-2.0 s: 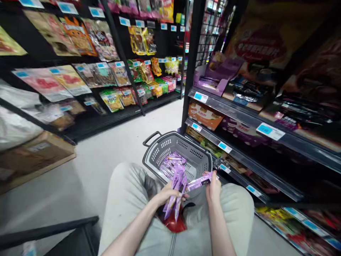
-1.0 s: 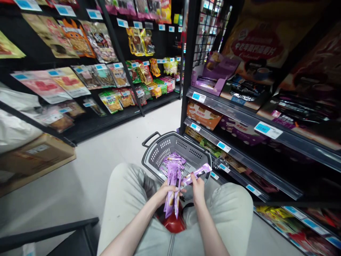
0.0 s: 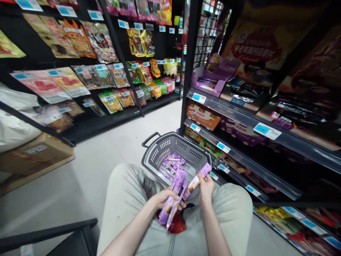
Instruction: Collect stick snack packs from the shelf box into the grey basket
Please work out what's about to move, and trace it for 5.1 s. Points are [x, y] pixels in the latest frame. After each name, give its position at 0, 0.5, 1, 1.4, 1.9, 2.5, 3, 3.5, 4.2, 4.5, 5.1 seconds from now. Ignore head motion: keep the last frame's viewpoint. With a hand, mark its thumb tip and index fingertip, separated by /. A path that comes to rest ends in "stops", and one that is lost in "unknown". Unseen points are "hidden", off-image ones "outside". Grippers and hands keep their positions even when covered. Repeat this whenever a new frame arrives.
purple stick snack pack: [197, 179] [199, 184] [194, 170] [194, 168] [202, 167] [183, 174] [181, 177] [184, 173] hidden hidden hidden
bunch of purple stick snack packs: [173, 198] [175, 198] [173, 193] [174, 193] [172, 190] [170, 186] [167, 182] [165, 181] [171, 188] [169, 187] [173, 188]
left hand: [177, 200]/[186, 195] [179, 201]/[186, 193] [180, 194]/[182, 187] [180, 193]/[182, 185] [176, 189]/[181, 184] [174, 184]/[178, 174] [170, 178]/[172, 176] [169, 177]/[172, 172] [176, 183]/[179, 180] [174, 181]/[178, 176] [179, 184]/[179, 178]
right hand: [199, 173]/[200, 175] [208, 172]/[206, 179] [187, 178]/[187, 178] [185, 180]/[185, 179] [196, 174]/[196, 172] [186, 179]/[185, 173] [184, 183]/[184, 180] [189, 178]/[189, 176] [187, 167]/[186, 170] [183, 171]/[184, 175] [181, 175]/[182, 177]

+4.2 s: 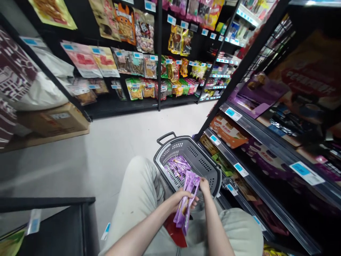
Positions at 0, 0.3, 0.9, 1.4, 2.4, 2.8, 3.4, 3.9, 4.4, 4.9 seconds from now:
bunch of purple stick snack packs: [186, 201] [185, 199] [188, 200] [188, 200] [189, 206] [182, 189] [177, 187] [177, 186] [176, 186] [183, 191]
purple stick snack pack: hidden hidden [194, 204] [193, 203] [194, 209] [189, 192] [187, 190] [188, 186] [183, 184] [189, 188]
left hand: [193, 198]/[196, 194] [192, 194]/[195, 190] [195, 199]/[195, 192] [196, 201]/[195, 191] [197, 207]/[196, 198] [188, 188]/[185, 184] [183, 182]/[181, 181] [183, 181]/[182, 180] [182, 181]/[183, 176] [189, 188]/[188, 185]
right hand: [199, 179]/[198, 182] [195, 183]/[195, 186] [199, 189]/[198, 191] [196, 194]/[198, 190] [204, 188]/[202, 188] [187, 200]/[187, 195] [189, 203]/[191, 202] [193, 196]/[193, 197] [193, 195]/[192, 189] [190, 200]/[191, 199]

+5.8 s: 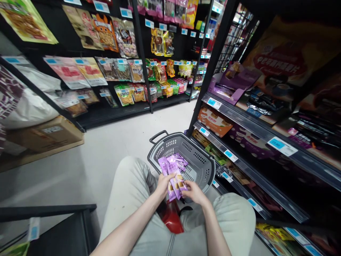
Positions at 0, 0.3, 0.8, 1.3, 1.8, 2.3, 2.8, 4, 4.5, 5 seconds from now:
bunch of purple stick snack packs: [170, 178] [169, 178] [168, 179] [172, 178] [179, 185] [177, 188] [180, 180] [179, 190] [177, 192] [176, 187]
purple stick snack pack: [178, 177] [178, 177] [199, 186] hidden hidden hidden hidden hidden hidden hidden
purple stick snack pack: hidden hidden hidden hidden hidden [191, 183] [191, 180] [192, 187] [191, 185] [187, 175]
left hand: [175, 174]/[175, 171] [175, 173]/[174, 170] [173, 174]/[172, 172] [177, 175]/[177, 173] [183, 184]/[183, 177] [188, 189]/[188, 183] [188, 190]/[186, 182] [185, 201]/[187, 192] [185, 200]/[189, 189] [184, 191]/[186, 179]
right hand: [180, 193]/[181, 187] [181, 191]/[181, 187] [202, 185]/[204, 188] [195, 165]/[193, 165] [183, 176]/[185, 173] [200, 172]/[194, 168] [197, 172]/[196, 169] [203, 170]/[200, 174] [194, 172]/[197, 169] [182, 186]/[184, 174]

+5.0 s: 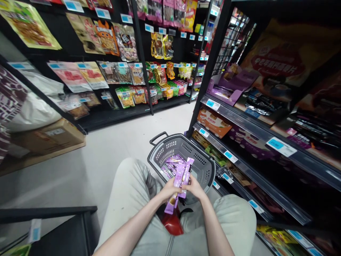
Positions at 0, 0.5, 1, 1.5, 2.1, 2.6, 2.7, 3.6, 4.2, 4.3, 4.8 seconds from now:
bunch of purple stick snack packs: [175, 188] [176, 187] [179, 189] [172, 180] [165, 178] [172, 183] [172, 183] [175, 189] [168, 183] [169, 188] [168, 201]
purple stick snack pack: [186, 176] [189, 177] [193, 186] [177, 169] [188, 167] [189, 169] [189, 169] hidden hidden hidden hidden
left hand: [183, 192]/[185, 180] [183, 193]/[185, 183] [185, 200]/[188, 191] [180, 182]/[180, 176] [171, 172]/[170, 169] [176, 178]/[175, 174] [176, 176]/[176, 173] [180, 180]/[183, 177] [174, 174]/[173, 168] [177, 177]/[178, 173] [185, 183]/[183, 186]
right hand: [181, 187]/[183, 175] [188, 175]/[188, 173] [203, 170]/[202, 171] [180, 182]/[181, 175] [193, 177]/[191, 174] unknown

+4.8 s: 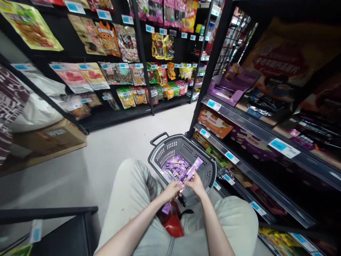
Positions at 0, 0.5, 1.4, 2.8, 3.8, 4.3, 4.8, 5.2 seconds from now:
bunch of purple stick snack packs: [169, 203] [168, 205] [175, 200] [169, 202] [175, 185] [178, 189] [176, 186] [172, 179]
purple stick snack pack: [191, 173] [194, 177] [199, 176] [195, 173] [206, 181] [192, 167] hidden hidden
left hand: [185, 185]/[184, 187] [188, 189]/[187, 193] [181, 178]/[189, 191] [185, 185]/[183, 188] [177, 175]/[176, 168] [184, 184]/[183, 175] [183, 183]/[181, 178] [178, 176]/[175, 172]
right hand: [184, 182]/[188, 172] [201, 171]/[201, 169] [214, 170]/[213, 169] [197, 171]/[197, 172] [209, 181]/[209, 179] [201, 173]/[200, 170] [186, 185]/[184, 183] [172, 193]/[173, 189]

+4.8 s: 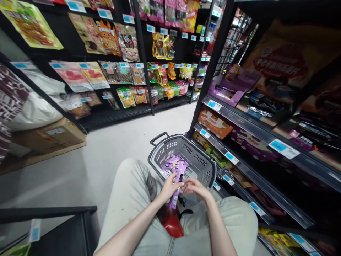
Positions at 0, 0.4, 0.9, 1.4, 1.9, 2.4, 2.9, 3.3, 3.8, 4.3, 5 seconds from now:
bunch of purple stick snack packs: [176, 186] [172, 179] [176, 177] [178, 174] [187, 173] [193, 178] [194, 186] [193, 185] [191, 188] [185, 178] [182, 174]
left hand: [183, 183]/[181, 178] [178, 176]/[175, 172] [173, 172]/[175, 173] [169, 170]/[173, 171] [175, 173]/[175, 173] [181, 180]/[181, 180] [188, 198]/[189, 195] [190, 198]/[191, 198] [187, 193]/[188, 193] [175, 173]/[176, 174] [174, 173]/[174, 172]
right hand: [186, 185]/[185, 183] [172, 193]/[173, 189] [184, 183]/[183, 181] [194, 177]/[192, 173] [203, 172]/[203, 171] [209, 172]/[208, 170] [202, 171]/[203, 165] [198, 174]/[195, 168] [202, 177]/[201, 178] [198, 184]/[198, 180] [197, 179]/[196, 176]

